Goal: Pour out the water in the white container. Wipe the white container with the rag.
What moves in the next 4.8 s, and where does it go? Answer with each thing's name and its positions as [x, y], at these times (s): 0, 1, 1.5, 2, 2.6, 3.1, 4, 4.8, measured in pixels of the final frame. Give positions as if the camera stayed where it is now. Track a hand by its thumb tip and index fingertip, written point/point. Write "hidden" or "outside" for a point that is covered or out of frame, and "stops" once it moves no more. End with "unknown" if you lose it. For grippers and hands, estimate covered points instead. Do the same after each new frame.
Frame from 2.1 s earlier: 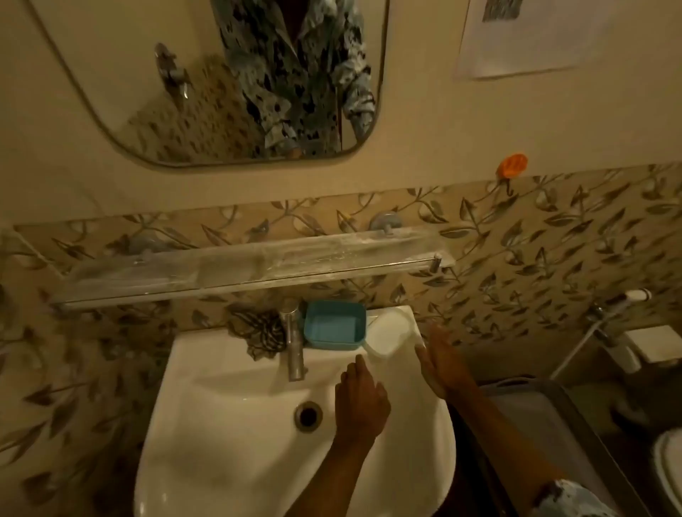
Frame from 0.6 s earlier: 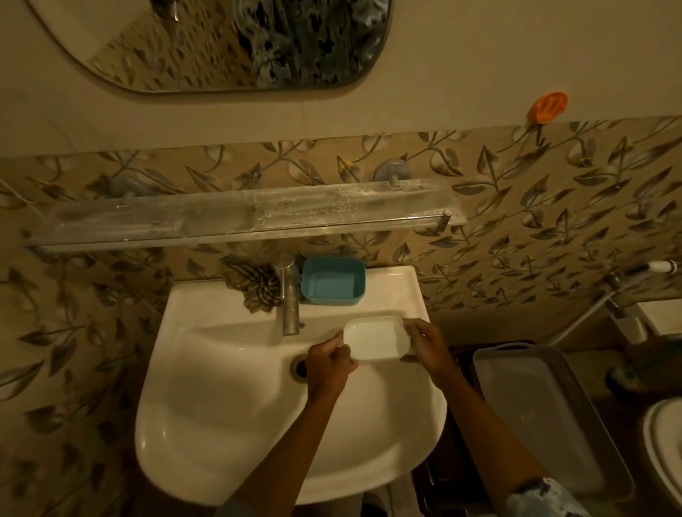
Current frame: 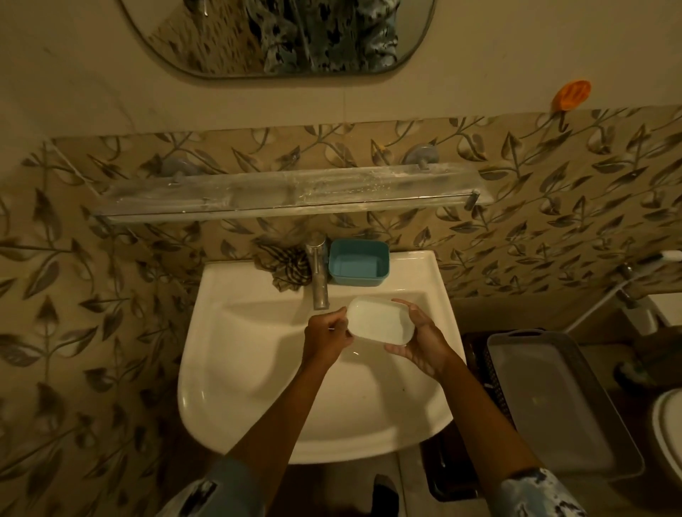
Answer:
white soap container with gold label: [379, 320] [385, 292] [381, 280] [367, 267] [356, 284] [349, 296] [381, 317] [392, 316]
striped rag: [285, 264] [285, 264] [285, 264] [285, 264] [285, 264] [285, 264] [285, 264] [281, 287]
left hand: [344, 319]/[345, 310] [281, 377]/[288, 371] [287, 380]/[292, 372] [281, 376]/[286, 368] [284, 376]/[289, 370] [284, 375]/[290, 368] [286, 319]/[284, 297] [272, 275]/[263, 271]
right hand: [407, 306]/[391, 304] [411, 280]/[402, 271] [406, 268]/[394, 257] [390, 262]/[379, 248] [375, 286]/[364, 272] [364, 303]/[355, 291] [397, 310]/[391, 293] [412, 316]/[386, 308]

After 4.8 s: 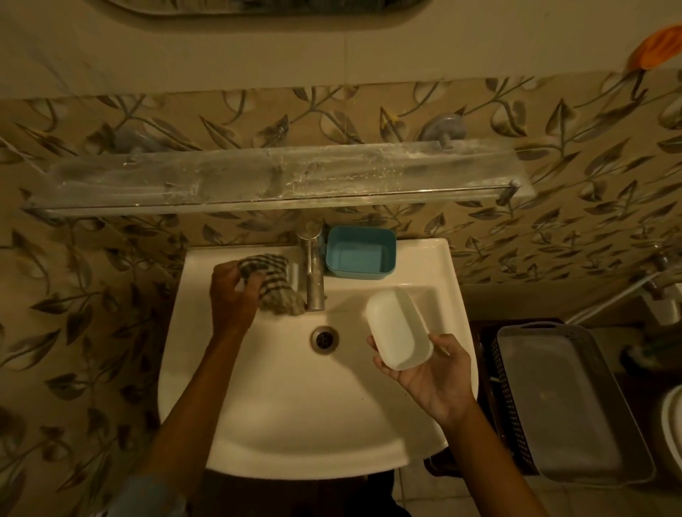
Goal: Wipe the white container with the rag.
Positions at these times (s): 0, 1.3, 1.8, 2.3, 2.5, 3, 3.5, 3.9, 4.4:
white soap container with gold label: [397, 328] [370, 357] [378, 358] [385, 347] [387, 355] [392, 358] [394, 353] [394, 358] [404, 329]
striped rag: [271, 282] [355, 368] [362, 350] [377, 378] [375, 379] [381, 344] [380, 399] [376, 367] [403, 374]
left hand: [259, 271]/[249, 265] [365, 393]/[369, 370] [359, 338]/[346, 320] [393, 383]/[397, 361] [387, 375]/[387, 363] [381, 335]/[377, 321] [395, 383]/[404, 373] [387, 317]/[384, 311] [405, 352]/[410, 346]
right hand: [421, 332]/[390, 315] [372, 342]/[332, 345] [380, 335]/[356, 328] [395, 332]/[361, 336] [392, 337]/[353, 344] [403, 334]/[375, 329] [401, 329]/[375, 332] [406, 334]/[377, 330] [424, 315]/[401, 299]

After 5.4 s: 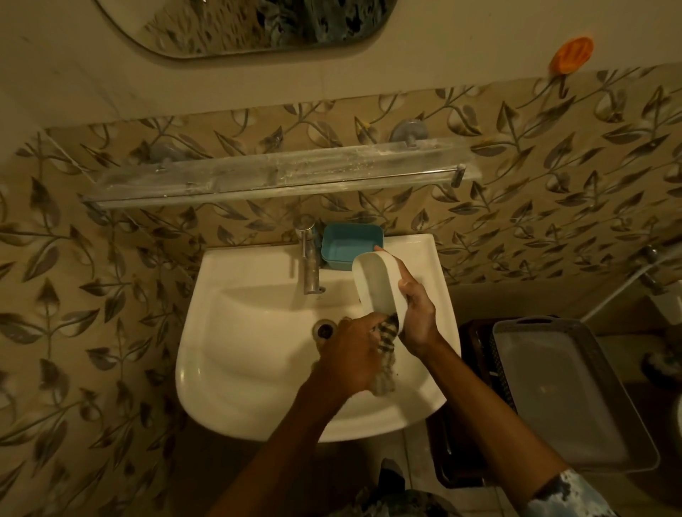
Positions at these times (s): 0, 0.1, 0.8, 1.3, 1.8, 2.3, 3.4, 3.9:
white soap container with gold label: [379, 289] [379, 286] [374, 289] [388, 276] [386, 297] [371, 295] [380, 292] [372, 295]
striped rag: [385, 350] [375, 332] [372, 322] [393, 355] [353, 322] [400, 351] [353, 320] [393, 330]
left hand: [383, 334]/[390, 325] [370, 342]/[373, 316] [370, 339]/[380, 323] [408, 324]/[407, 312] [355, 338]/[366, 308] [397, 327]/[399, 301] [355, 353]/[360, 321] [407, 328]/[399, 308]
right hand: [396, 280]/[373, 255] [395, 276]/[372, 250] [387, 278]/[368, 256] [404, 273]/[392, 242] [413, 268]/[373, 266] [401, 273]/[371, 273] [400, 270]/[367, 264] [392, 274]/[364, 276]

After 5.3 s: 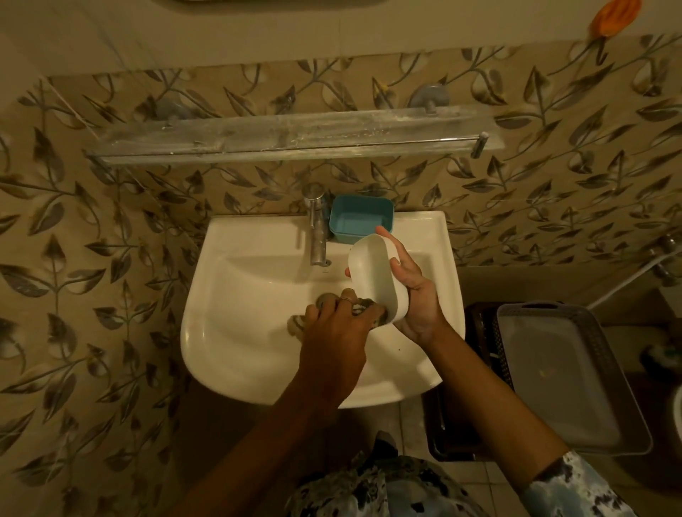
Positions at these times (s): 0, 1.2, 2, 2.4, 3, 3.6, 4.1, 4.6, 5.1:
white soap container with gold label: [377, 278] [386, 277] [396, 297] [404, 284] [412, 291] [407, 297] [385, 271] [394, 276] [385, 294]
striped rag: [360, 309] [400, 347] [383, 308] [407, 321] [400, 312] [355, 303] [377, 294] [392, 318] [359, 283]
left hand: [353, 332]/[372, 310] [402, 308]/[415, 305] [386, 272]/[376, 261] [413, 310]/[411, 299] [398, 296]/[386, 280] [338, 284]/[339, 274] [403, 318]/[394, 281] [397, 314]/[374, 272] [344, 259]/[344, 238]
right hand: [387, 259]/[379, 231] [396, 264]/[385, 246] [398, 270]/[383, 246] [416, 266]/[405, 243] [423, 265]/[410, 239] [404, 268]/[396, 270] [389, 277]/[370, 284] [400, 257]/[389, 262] [384, 263]/[383, 249]

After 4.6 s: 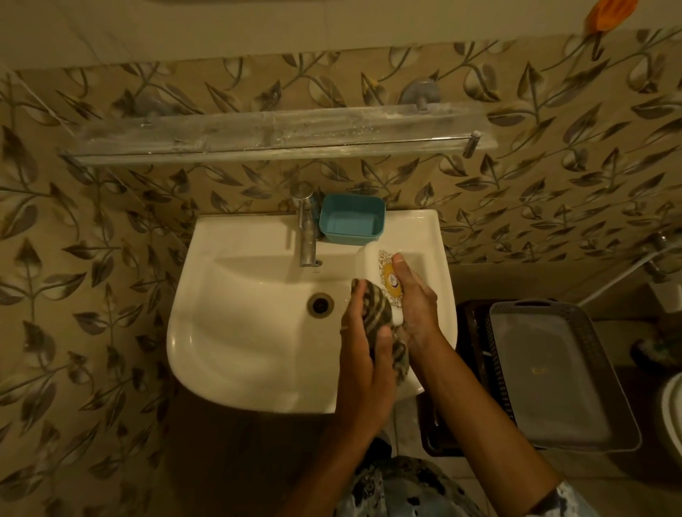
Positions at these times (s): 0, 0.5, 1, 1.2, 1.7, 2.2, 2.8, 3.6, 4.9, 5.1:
white soap container with gold label: [384, 279] [375, 299] [366, 321] [379, 315] [385, 308] [397, 319] [354, 279] [351, 320] [351, 324] [365, 301]
striped rag: [380, 325] [347, 289] [327, 296] [303, 292] [354, 340] [359, 358] [332, 325] [323, 308] [330, 324] [355, 355]
left hand: [386, 321]/[363, 277] [331, 264]/[331, 242] [306, 256]/[324, 251] [266, 262]/[287, 254] [333, 291]/[339, 280] [345, 304]/[349, 294] [307, 283]/[319, 277] [306, 276]/[301, 252] [309, 278]/[313, 267] [341, 320]/[331, 295]
right hand: [390, 260]/[379, 265] [373, 268]/[372, 253] [354, 290]/[352, 272] [372, 284]/[379, 273] [366, 278]/[369, 273] [368, 297]/[371, 287] [390, 266]/[378, 256] [349, 287]/[339, 259] [350, 291]/[343, 259] [374, 277]/[378, 248]

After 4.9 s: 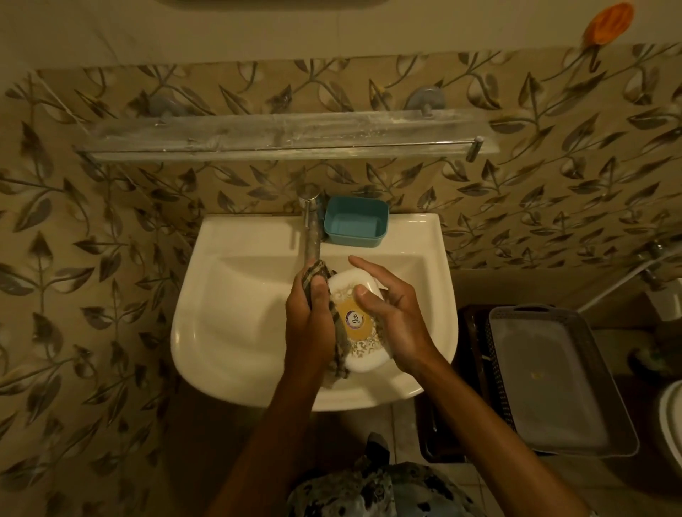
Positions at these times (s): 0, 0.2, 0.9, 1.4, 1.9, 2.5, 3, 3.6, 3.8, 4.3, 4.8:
white soap container with gold label: [357, 319] [370, 297] [363, 294] [379, 343] [372, 324] [379, 329] [366, 295] [372, 335] [390, 302] [378, 338] [389, 306]
striped rag: [336, 320] [359, 350] [344, 324] [341, 360] [349, 358] [353, 367] [356, 356] [338, 324] [366, 358] [350, 343] [360, 358]
left hand: [316, 274]/[320, 264] [347, 315]/[336, 292] [325, 277]/[321, 248] [341, 307]/[352, 283] [331, 311]/[331, 281] [342, 324]/[341, 294] [331, 313]/[322, 283] [344, 282]/[346, 254] [360, 314]/[357, 284] [347, 289]/[348, 262] [354, 312]/[357, 289]
right hand: [356, 287]/[350, 256] [379, 275]/[384, 246] [378, 285]/[375, 276] [369, 324]/[366, 308] [371, 294]/[371, 289] [371, 301]/[371, 299] [371, 287]/[392, 256] [366, 287]/[354, 281] [399, 263]/[396, 256] [367, 287]/[355, 285] [399, 269]/[371, 276]

